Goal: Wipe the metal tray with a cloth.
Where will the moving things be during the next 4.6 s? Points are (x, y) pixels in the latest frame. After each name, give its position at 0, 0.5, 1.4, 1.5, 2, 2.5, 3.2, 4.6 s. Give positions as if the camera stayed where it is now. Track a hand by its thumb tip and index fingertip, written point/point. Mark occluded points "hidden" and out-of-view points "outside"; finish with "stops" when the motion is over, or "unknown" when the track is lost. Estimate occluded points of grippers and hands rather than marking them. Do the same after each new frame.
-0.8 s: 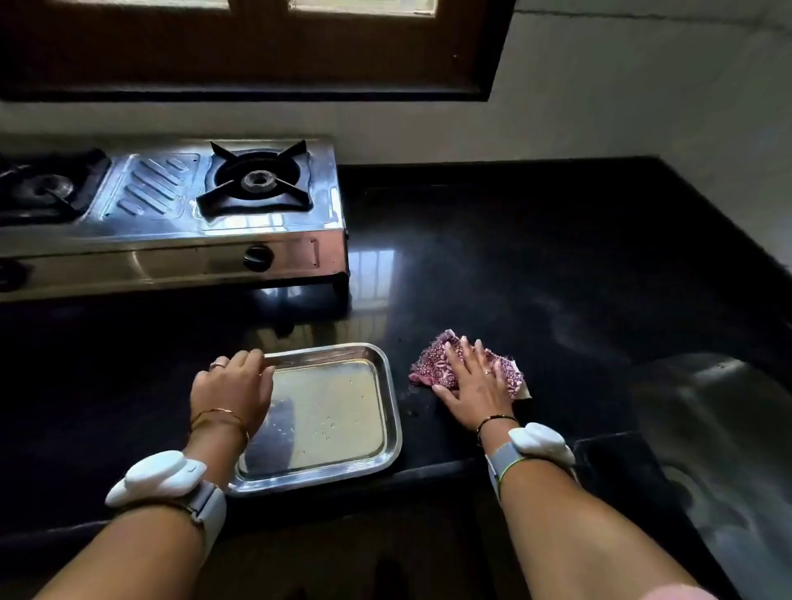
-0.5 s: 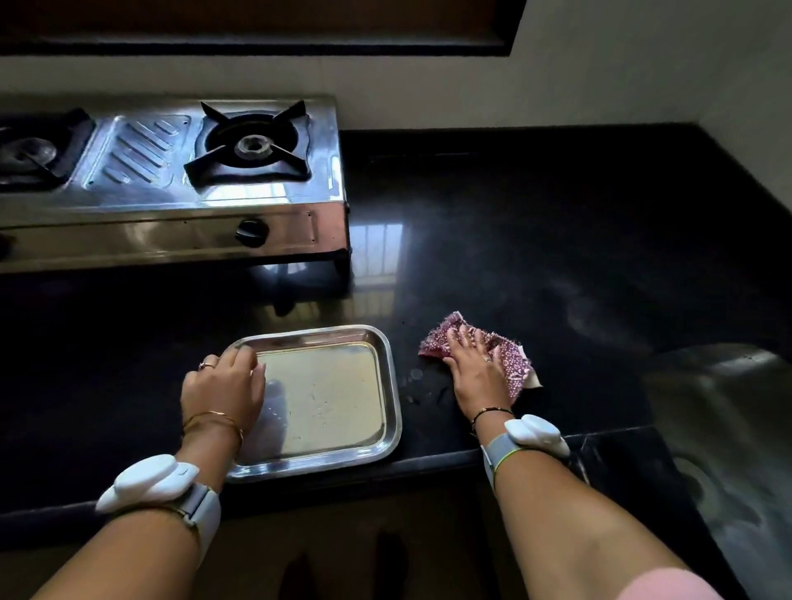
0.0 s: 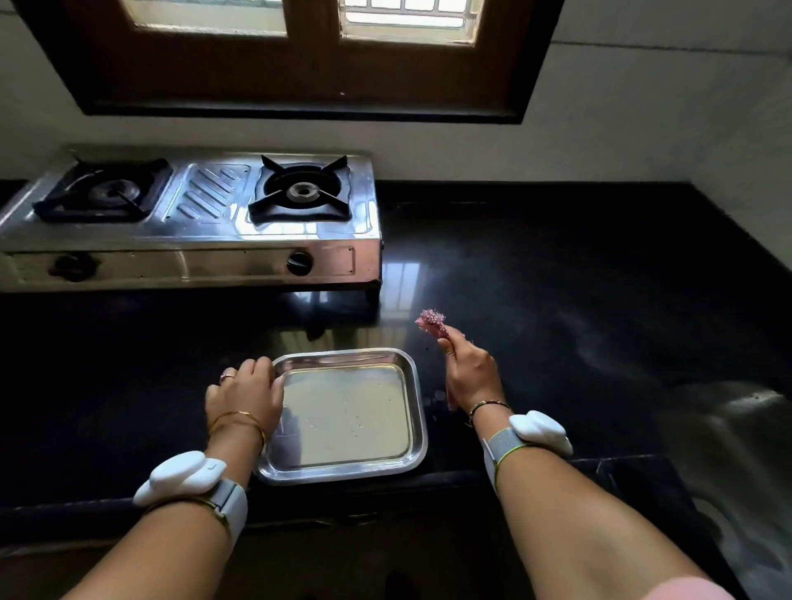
pink patterned cloth: (441, 336) (336, 396) (319, 420) (319, 433) (334, 427) (316, 400) (333, 430) (338, 417)
left hand: (278, 376)/(264, 378) (255, 401)/(248, 403) (268, 412)/(262, 414) (267, 410)/(262, 414) (262, 416)/(254, 409) (264, 415)/(255, 410) (264, 419)/(254, 414) (259, 413)/(250, 413)
right hand: (442, 338)/(441, 322) (319, 413)/(319, 386) (281, 435)/(288, 394) (289, 459)/(283, 418) (305, 445)/(301, 405) (280, 397)/(300, 363) (300, 440)/(312, 400) (328, 418)/(313, 398)

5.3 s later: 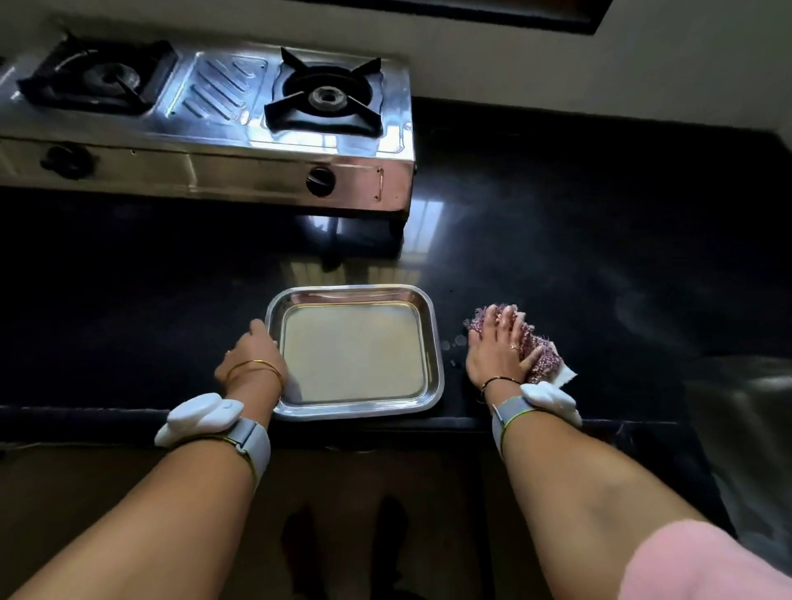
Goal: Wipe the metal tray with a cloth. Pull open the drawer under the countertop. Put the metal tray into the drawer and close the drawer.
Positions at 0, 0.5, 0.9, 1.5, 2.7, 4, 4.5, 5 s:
rectangular metal tray: (354, 351) (352, 349) (352, 349) (352, 349) (350, 353) (355, 549) (356, 535) (342, 599)
drawer with maroon liner: hidden hidden (356, 439) (350, 475) (351, 566) (351, 566) (351, 566) outside
left hand: (269, 340)/(257, 338) (351, 431)/(338, 435) (319, 487)/(331, 438) (327, 525)/(331, 492) (317, 394)/(304, 388) (302, 526)/(271, 519) (310, 538)/(288, 526) outside
right hand: (472, 331)/(491, 309) (375, 429)/(392, 444) (352, 477)/(362, 451) (349, 534)/(353, 519) (381, 408)/(395, 403) (420, 528)/(439, 520) (391, 526)/(430, 490) outside

